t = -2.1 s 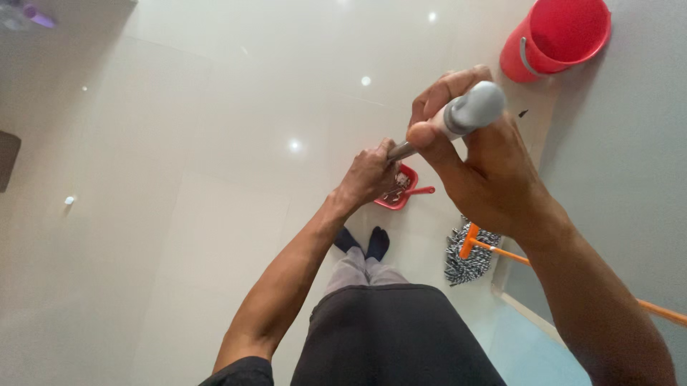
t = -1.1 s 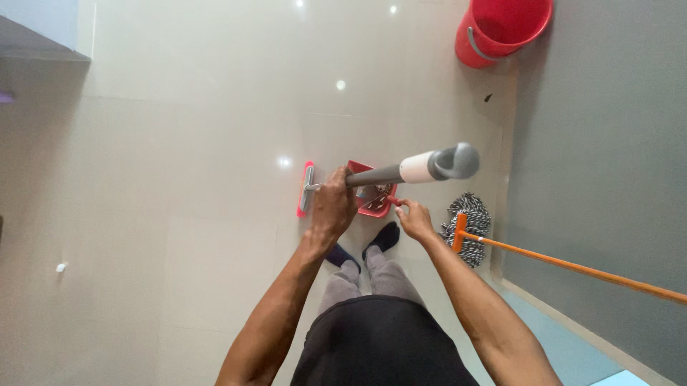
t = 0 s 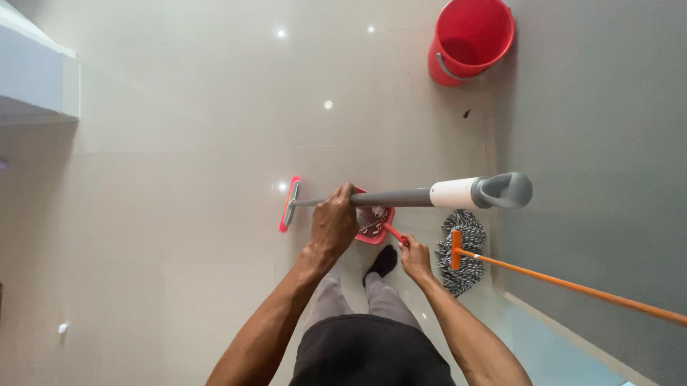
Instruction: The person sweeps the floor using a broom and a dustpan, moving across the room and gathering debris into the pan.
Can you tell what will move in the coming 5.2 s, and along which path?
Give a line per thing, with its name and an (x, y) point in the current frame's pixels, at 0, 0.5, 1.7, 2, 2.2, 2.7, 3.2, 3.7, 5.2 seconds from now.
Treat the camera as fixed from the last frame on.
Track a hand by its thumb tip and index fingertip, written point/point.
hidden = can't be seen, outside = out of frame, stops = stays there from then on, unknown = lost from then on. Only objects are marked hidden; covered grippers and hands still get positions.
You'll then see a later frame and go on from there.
broom with gray handle and pink bristles: (365, 199) (372, 163) (347, 169) (327, 137) (316, 116) (302, 83) (283, 92) (325, 111) (332, 143)
red long-handled dustpan: (372, 220) (402, 210) (368, 193) (348, 187) (324, 201) (335, 202) (307, 193) stops
left hand: (352, 202)/(352, 195) (354, 163)/(357, 159) (343, 157)/(351, 152) (319, 124)/(330, 116) (307, 101)/(317, 94) (285, 75)/(288, 72) (272, 101)/(276, 97) (326, 130)/(333, 118) (334, 154)/(327, 154)
right hand: (400, 241)/(400, 234) (429, 253)/(434, 246) (362, 242)/(373, 240) (342, 250)/(345, 253) (334, 251)/(342, 252) (338, 256)/(348, 260) (330, 72)/(330, 64) (369, 88)/(366, 131) (433, 162)/(441, 179)

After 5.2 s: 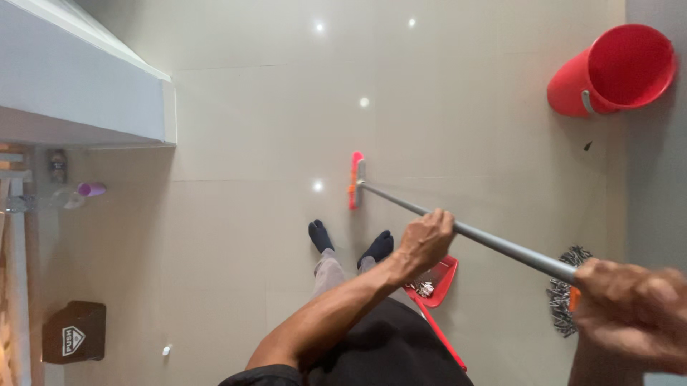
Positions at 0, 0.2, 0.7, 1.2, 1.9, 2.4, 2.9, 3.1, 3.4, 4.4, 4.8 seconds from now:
broom with gray handle and pink bristles: (464, 229) (387, 218) (343, 211) (391, 215) (307, 199) (366, 216) (346, 199) (390, 206) (417, 213) (382, 193) (372, 196)
left hand: (451, 227)/(442, 225) (368, 220)/(368, 218) (332, 210)/(323, 200) (387, 214)/(378, 212) (309, 198)/(289, 186) (371, 211)/(355, 210) (348, 199)/(336, 192) (389, 204)/(381, 192) (419, 216)/(410, 202) (382, 193)/(373, 188) (373, 202)/(361, 193)
right hand: (626, 299)/(629, 313) (504, 237)/(507, 252) (402, 217)/(389, 226) (513, 234)/(513, 268) (351, 210)/(343, 221) (454, 270)/(462, 289) (396, 227)/(414, 249) (443, 241)/(462, 270) (527, 284)/(541, 325) (445, 219)/(458, 246) (479, 249)/(472, 273)

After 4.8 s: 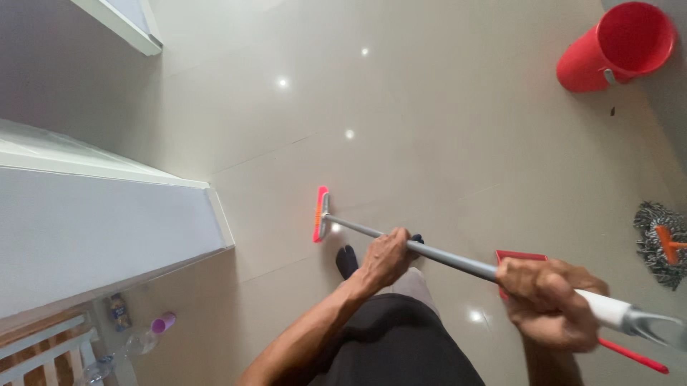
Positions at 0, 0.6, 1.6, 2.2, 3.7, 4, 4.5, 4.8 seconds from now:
broom with gray handle and pink bristles: (419, 249) (346, 244) (348, 200) (444, 229) (393, 206) (430, 223) (378, 206) (345, 230)
left hand: (415, 250)/(402, 244) (346, 226)/(337, 232) (335, 197)/(332, 181) (435, 235)/(426, 229) (383, 194)/(373, 176) (417, 220)/(416, 201) (416, 235)/(403, 227) (302, 361)/(336, 311)
right hand: (547, 284)/(548, 308) (395, 274)/(401, 297) (408, 214)/(407, 228) (636, 251)/(624, 260) (449, 268)/(447, 262) (482, 292)/(487, 286) (365, 211)/(372, 176) (327, 211)/(345, 219)

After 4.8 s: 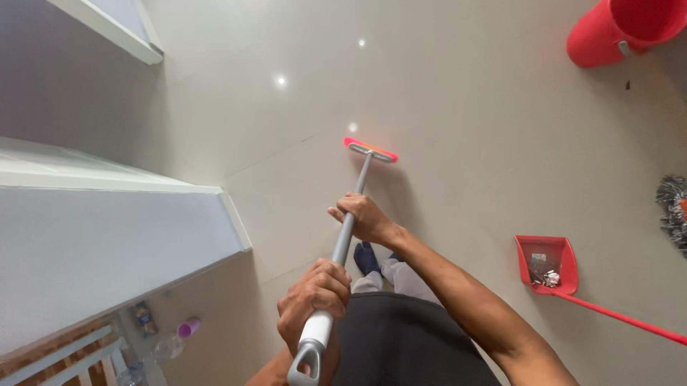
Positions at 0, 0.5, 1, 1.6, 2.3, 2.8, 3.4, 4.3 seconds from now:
broom with gray handle and pink bristles: (347, 227) (343, 234) (344, 232) (395, 251) (342, 235) (378, 201) (345, 220) (374, 195)
left hand: (300, 366)/(338, 311) (293, 342)/(317, 329) (234, 380)/(279, 363) (337, 259)/(339, 275) (291, 366)/(267, 367) (365, 283)/(372, 275) (369, 355)/(353, 335) (382, 194)/(379, 178)
right hand: (331, 211)/(350, 217) (339, 216)/(355, 220) (343, 211)/(360, 224) (393, 240)/(406, 250) (339, 220)/(353, 228) (369, 185)/(381, 176) (339, 204)/(347, 203) (377, 300)/(393, 224)

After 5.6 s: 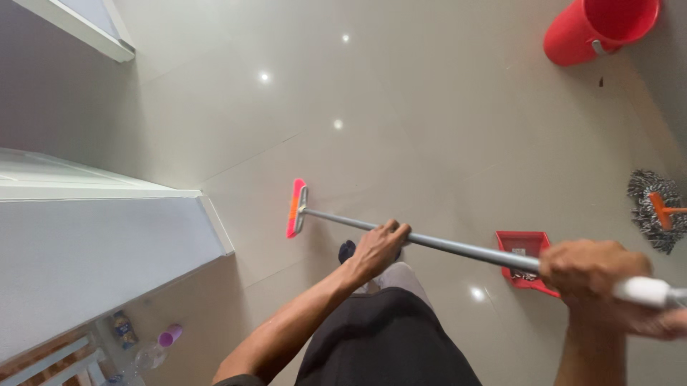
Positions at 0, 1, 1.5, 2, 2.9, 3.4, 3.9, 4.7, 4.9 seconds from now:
broom with gray handle and pink bristles: (421, 239) (432, 181) (436, 165) (406, 139) (398, 135) (455, 166) (423, 177) (425, 150) (415, 161)
left hand: (408, 239)/(405, 234) (419, 185)/(410, 180) (413, 178)/(416, 166) (388, 157)/(387, 138) (377, 138)/(375, 128) (431, 168)/(430, 161) (414, 167)/(420, 159) (411, 156)/(401, 152) (398, 164)/(395, 159)
right hand: outside/(613, 298) (536, 149)/(558, 194) (609, 24)/(610, 67) (470, 27)/(505, 57) (494, 100)/(480, 123) (536, 141)/(536, 172) (409, 258)/(444, 236) (553, 109)/(542, 140) (550, 103)/(537, 143)

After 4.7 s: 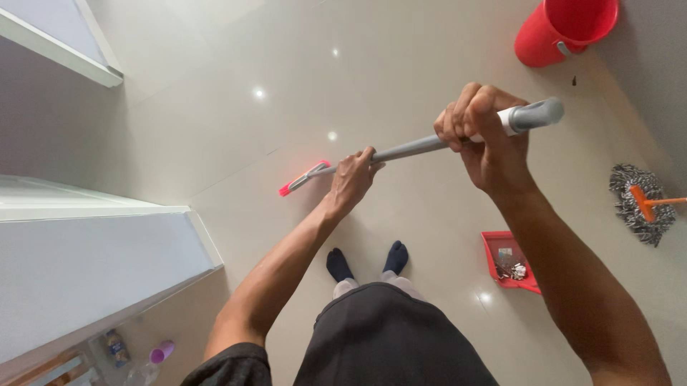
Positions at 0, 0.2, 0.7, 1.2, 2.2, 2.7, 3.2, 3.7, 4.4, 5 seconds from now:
broom with gray handle and pink bristles: (386, 154) (382, 167) (425, 177) (342, 163) (374, 190) (396, 179) (420, 172) (396, 173) (409, 168) (436, 168)
left hand: (383, 163)/(373, 160) (373, 172)/(370, 168) (421, 184)/(415, 176) (334, 167)/(333, 164) (373, 203)/(370, 195) (398, 191)/(389, 186) (417, 184)/(406, 178) (389, 185)/(382, 180) (397, 166)/(397, 157) (434, 164)/(429, 165)
right hand: (475, 106)/(476, 136) (487, 103)/(483, 141) (508, 142)/(521, 172) (402, 135)/(406, 157) (470, 123)/(482, 145) (437, 142)/(469, 159) (557, 121)/(575, 152) (460, 134)/(480, 152) (618, 96)/(509, 136) (604, 123)/(499, 162)

